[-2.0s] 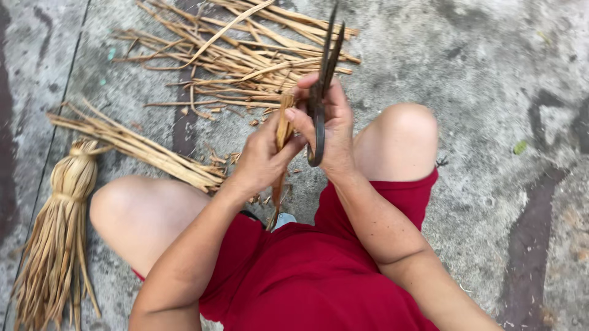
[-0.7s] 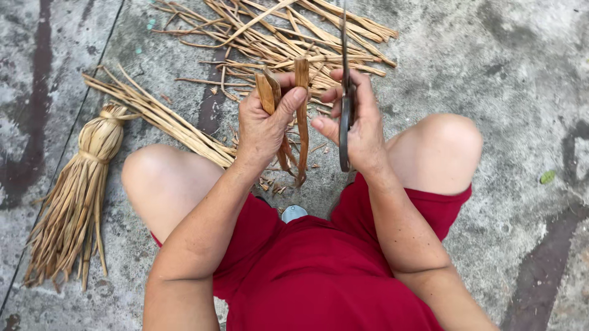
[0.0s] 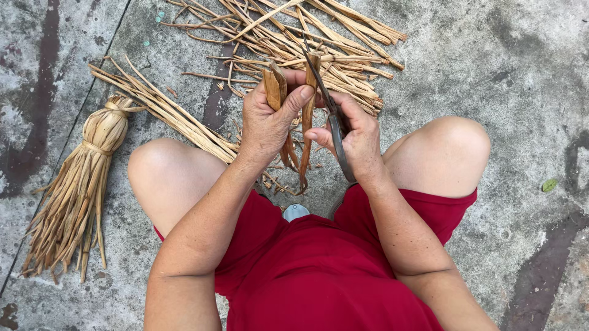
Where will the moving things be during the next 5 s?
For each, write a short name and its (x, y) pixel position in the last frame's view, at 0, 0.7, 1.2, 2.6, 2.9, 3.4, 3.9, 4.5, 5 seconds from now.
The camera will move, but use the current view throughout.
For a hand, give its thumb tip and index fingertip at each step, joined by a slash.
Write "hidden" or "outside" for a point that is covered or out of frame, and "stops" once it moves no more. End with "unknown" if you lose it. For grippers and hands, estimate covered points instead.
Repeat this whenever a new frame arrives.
dark metal scissors: (332, 110) (309, 116) (365, 90) (377, 62) (396, 27) (389, 48) (411, 28) (379, 31) (303, 84)
bunch of dried tan stalks: (292, 120) (270, 133) (334, 106) (219, 82) (250, 85) (257, 78) (229, 73) (223, 89) (207, 81)
left hand: (308, 91)/(307, 80) (303, 127)/(293, 103) (333, 194)/(352, 139) (213, 65)/(242, 44) (251, 88)/(277, 77) (263, 80)/(279, 75) (231, 78)/(255, 72) (224, 92)/(251, 89) (189, 60)/(216, 59)
right hand: (305, 134)/(323, 98) (312, 121)/(294, 128) (343, 103)/(339, 89) (347, 84)/(357, 49) (365, 40)/(375, 16) (356, 71)/(373, 36) (388, 31)/(388, 23) (362, 47)/(358, 39) (274, 113)/(283, 81)

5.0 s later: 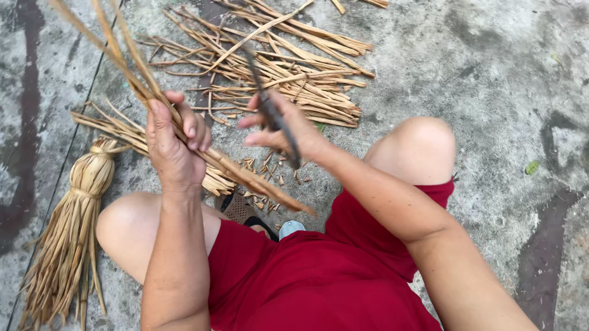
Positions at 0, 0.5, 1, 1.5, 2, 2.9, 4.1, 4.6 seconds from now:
dark metal scissors: (270, 109) (264, 114) (302, 76) (363, 69) (377, 50) (398, 28) (384, 70) (343, 74)
bunch of dried tan stalks: (175, 120) (248, 107) (226, 107) (158, 140) (159, 138) hidden hidden hidden
bunch of dried brown stalks: hidden hidden hidden hidden hidden (271, 107) (261, 91) (274, 95)
left hand: (152, 103)/(180, 98) (236, 120)/(218, 88) (241, 118)/(241, 110) (165, 128)/(151, 131) (199, 138)/(173, 140) (278, 108)/(280, 100) (271, 96)/(270, 93) (285, 110)/(282, 105)
right hand: (245, 141)/(251, 109) (241, 125)/(247, 108) (279, 67)/(289, 60) (353, 43)/(352, 55) (374, 42)/(373, 49) (398, 31)/(399, 36) (368, 54)/(372, 54) (322, 74)/(331, 72)

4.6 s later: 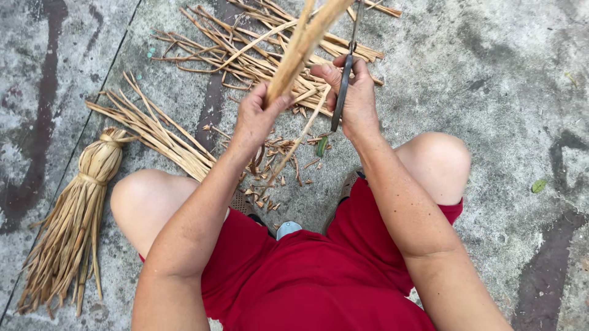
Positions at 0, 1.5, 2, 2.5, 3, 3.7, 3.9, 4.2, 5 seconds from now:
dark metal scissors: (348, 66) (351, 47) (316, 65) (273, 92) (263, 95) (264, 98) (263, 99) (266, 95) (314, 57)
bunch of dried brown stalks: (279, 85) (280, 107) (257, 111) (228, 108) (228, 109) (225, 109) (224, 110) (234, 114) (263, 116)
left hand: (288, 100)/(286, 96) (279, 112)/(288, 90) (266, 104)/(271, 90) (230, 88)/(235, 80) (233, 88)/(233, 82) (230, 86)/(231, 84) (230, 89)/(230, 87) (239, 95)/(239, 93) (280, 115)/(285, 93)
right hand: (326, 65)/(336, 64) (313, 55)/(332, 32) (278, 84)/(291, 63) (248, 135)/(261, 72) (243, 133)/(262, 83) (242, 130)/(259, 94) (242, 131)/(260, 97) (247, 128)/(266, 99) (277, 77)/(290, 49)

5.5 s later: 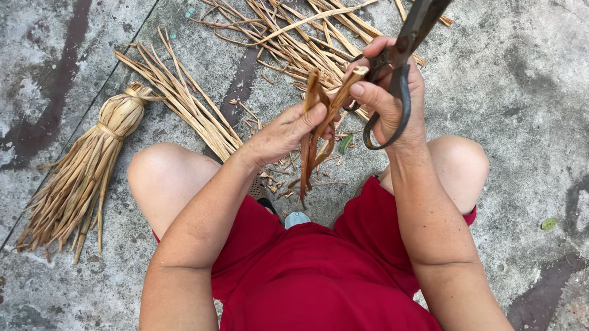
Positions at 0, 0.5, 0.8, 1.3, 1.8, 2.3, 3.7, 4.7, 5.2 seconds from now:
dark metal scissors: (398, 57) (387, 68) (382, 72) (372, 79) (325, 95) (320, 92) (392, 62) (331, 86) (317, 90)
bunch of dried brown stalks: (316, 120) (305, 110) (306, 108) (304, 110) (276, 102) (275, 101) (318, 119) (281, 110) (279, 111)
left hand: (320, 107)/(343, 103) (327, 110)/(317, 90) (330, 106)/(322, 92) (324, 105)/(323, 93) (295, 79)/(292, 71) (291, 77)/(290, 72) (326, 103)/(338, 108) (301, 81)/(300, 74) (296, 79)/(297, 80)
right hand: (351, 88)/(370, 50) (337, 96)/(361, 61) (333, 99)/(356, 65) (326, 100)/(349, 67) (294, 132)/(320, 78) (295, 128)/(319, 87) (347, 83)/(364, 53) (302, 118)/(329, 71) (289, 123)/(317, 81)

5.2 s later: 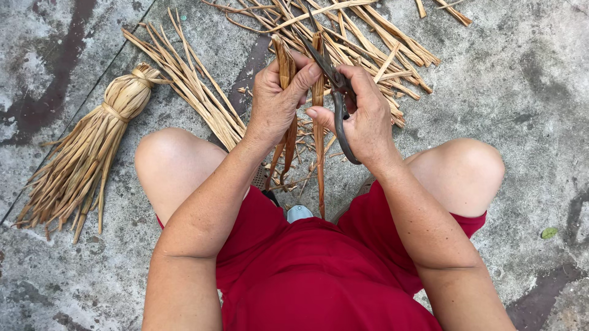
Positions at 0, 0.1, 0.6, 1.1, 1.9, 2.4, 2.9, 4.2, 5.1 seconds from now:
dark metal scissors: (336, 83) (335, 85) (365, 89) (501, 108) (464, 30) (484, 54) (415, 67) (357, 82) (396, 69)
bunch of dried brown stalks: (294, 103) (294, 103) (295, 98) (295, 93) (313, 116) (367, 77) (327, 104) (286, 76) (329, 97)
left hand: (315, 70)/(315, 71) (315, 70)/(314, 73) (308, 64)/(315, 68) (337, 61)/(327, 59) (379, 96)/(368, 89) (395, 68)/(389, 70) (358, 79)/(359, 61) (296, 36)/(297, 42) (355, 92)/(351, 73)
right hand: (304, 116)/(336, 73) (303, 116)/(335, 75) (334, 91)/(353, 73) (520, 74)/(502, 86) (449, 37)/(453, 23) (453, 53)/(480, 32) (383, 82)/(405, 55) (330, 104)/(336, 86) (357, 78)/(381, 54)

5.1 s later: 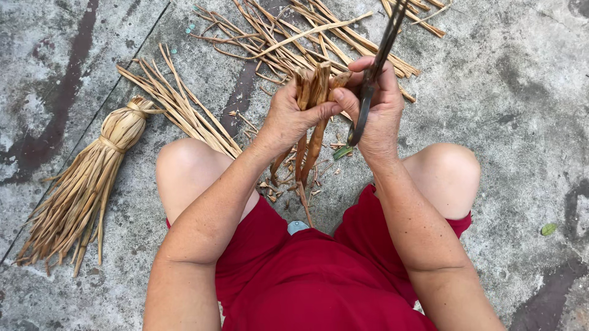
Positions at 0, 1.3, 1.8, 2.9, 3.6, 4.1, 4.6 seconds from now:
dark metal scissors: (371, 78) (332, 99) (360, 95) (394, 100) (346, 91) (331, 94) (333, 99)
bunch of dried brown stalks: (311, 110) (292, 105) (300, 108) (266, 89) (286, 107) (291, 111) (293, 112)
left hand: (336, 103)/(330, 86) (306, 72)/(305, 67) (317, 82)/(316, 75) (284, 63)/(291, 61) (305, 83)/(304, 71) (312, 91)/(310, 83) (314, 89)/(310, 85)
right hand: (335, 90)/(356, 66) (306, 120)/(325, 98) (324, 106)/(340, 89) (347, 122)/(365, 96) (313, 119)/(341, 78) (305, 129)/(333, 82) (306, 122)/(327, 92)

